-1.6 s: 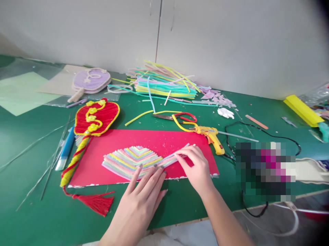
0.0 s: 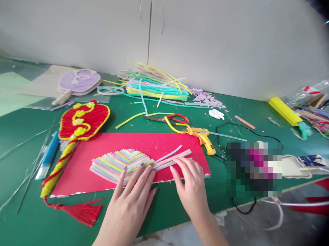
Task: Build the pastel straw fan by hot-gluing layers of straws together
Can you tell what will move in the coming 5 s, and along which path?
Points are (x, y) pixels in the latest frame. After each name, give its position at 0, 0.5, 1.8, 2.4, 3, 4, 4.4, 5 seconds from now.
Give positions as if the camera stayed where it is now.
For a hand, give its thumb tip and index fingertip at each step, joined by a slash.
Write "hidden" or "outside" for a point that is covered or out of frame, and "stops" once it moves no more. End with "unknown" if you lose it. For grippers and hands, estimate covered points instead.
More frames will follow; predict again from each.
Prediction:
right hand: (173, 170)/(172, 161) (180, 164)/(183, 158) (170, 172)/(173, 152) (174, 169)/(170, 160) (174, 169)/(172, 159) (168, 170)/(171, 150) (167, 171)/(167, 151) (209, 147)/(212, 142)

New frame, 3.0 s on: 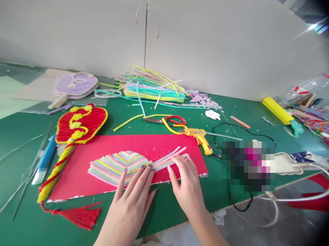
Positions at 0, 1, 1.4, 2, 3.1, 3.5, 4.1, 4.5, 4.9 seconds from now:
pastel striped pipe-cleaner fan: (126, 167) (126, 166) (126, 167) (125, 166) (130, 170) (140, 158) (156, 130) (155, 133) (155, 133)
left hand: (154, 188)/(157, 170) (155, 189)/(158, 172) (156, 189)/(159, 172) (153, 191)/(157, 173) (106, 168)/(102, 164) (116, 148)/(110, 145) (139, 127)/(130, 126) (141, 133)/(138, 128) (144, 139)/(141, 132)
right hand: (172, 169)/(171, 159) (166, 171)/(170, 151) (165, 172)/(165, 152) (206, 147)/(209, 142) (180, 129)/(178, 132) (201, 122)/(193, 123) (180, 128)/(176, 131) (178, 129)/(176, 130) (178, 130)/(176, 130)

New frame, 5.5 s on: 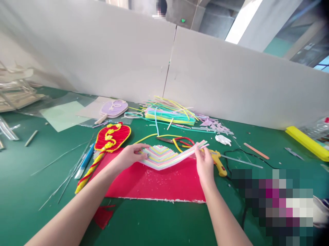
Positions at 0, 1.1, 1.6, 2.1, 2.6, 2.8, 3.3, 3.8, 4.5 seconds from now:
pastel striped pipe-cleaner fan: (161, 157) (157, 163) stops
yellow pipe cleaner: hidden (172, 104) (182, 97) (174, 126) (170, 181) (168, 184) (167, 182) (166, 178) (201, 138)
left hand: (148, 156)/(150, 148) (142, 149)/(143, 154) (133, 142)/(137, 147) (122, 134)/(126, 135) (138, 158)/(143, 151) (152, 206)/(152, 177) (150, 202)/(147, 176) (126, 183)/(136, 184) (155, 199)/(160, 188)
right hand: (195, 146)/(195, 144) (179, 108)/(182, 106) (184, 101)/(186, 102) (177, 125)/(179, 129) (183, 185)/(183, 189) (182, 188)/(181, 190) (178, 185)/(177, 186) (187, 180)/(184, 174) (200, 170)/(192, 165)

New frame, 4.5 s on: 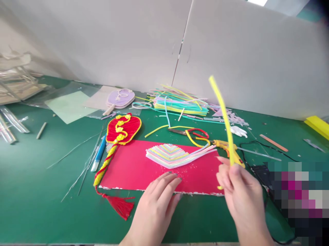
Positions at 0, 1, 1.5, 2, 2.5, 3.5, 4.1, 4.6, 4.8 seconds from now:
yellow pipe cleaner: (228, 130) (184, 178) (186, 176) (185, 176) (184, 176) (184, 175) (184, 171) (180, 167) (180, 166)
left hand: (177, 193)/(181, 182) (166, 188)/(158, 164) (166, 187)/(158, 164) (165, 187)/(160, 165) stops
right hand: (228, 165)/(216, 159) (201, 188)/(194, 182) (199, 181)/(193, 176) (176, 173)/(172, 170) (175, 172)/(171, 171) stops

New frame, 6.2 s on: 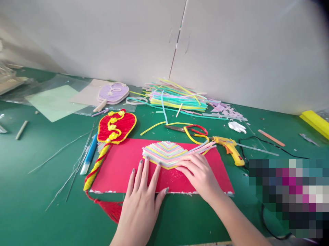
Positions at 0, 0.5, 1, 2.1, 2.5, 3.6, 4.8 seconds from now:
pastel striped pipe-cleaner fan: (167, 153) (167, 153) (169, 154) (178, 143) (175, 136) (171, 137) (172, 137)
yellow pipe cleaner: (177, 166) (184, 164) stops
yellow hot glue gun: (229, 146) (230, 146) (233, 142) (225, 133) (226, 140) (203, 146) (210, 144)
left hand: (164, 187)/(159, 164) (159, 182)/(155, 160) (152, 145)/(152, 144) (168, 147)/(170, 142) (172, 154)/(175, 144) (172, 147)/(171, 149) (172, 148)/(169, 153)
right hand: (180, 166)/(178, 166) (235, 148)/(237, 149) (233, 142)/(234, 145) (211, 144)/(226, 137) (208, 149)/(226, 141) (201, 153)/(204, 145) (207, 150)/(208, 145)

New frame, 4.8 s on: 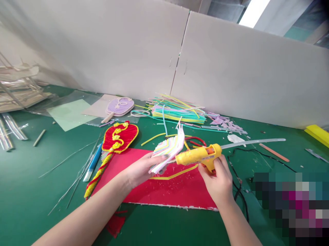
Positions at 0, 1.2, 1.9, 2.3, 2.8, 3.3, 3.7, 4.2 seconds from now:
yellow hot glue gun: (203, 156) (213, 151) (215, 150) (212, 152) (212, 154) (216, 151) stops
left hand: (168, 159)/(166, 164) (168, 159)/(161, 170) (166, 160)/(161, 168) (166, 160)/(162, 167) (166, 160)/(161, 169) (163, 162)/(158, 171) stops
right hand: (202, 162)/(203, 158) (209, 159)/(212, 156) (210, 158)/(215, 156) (208, 160)/(211, 156) (209, 160)/(211, 157) (210, 159)/(215, 156) stops

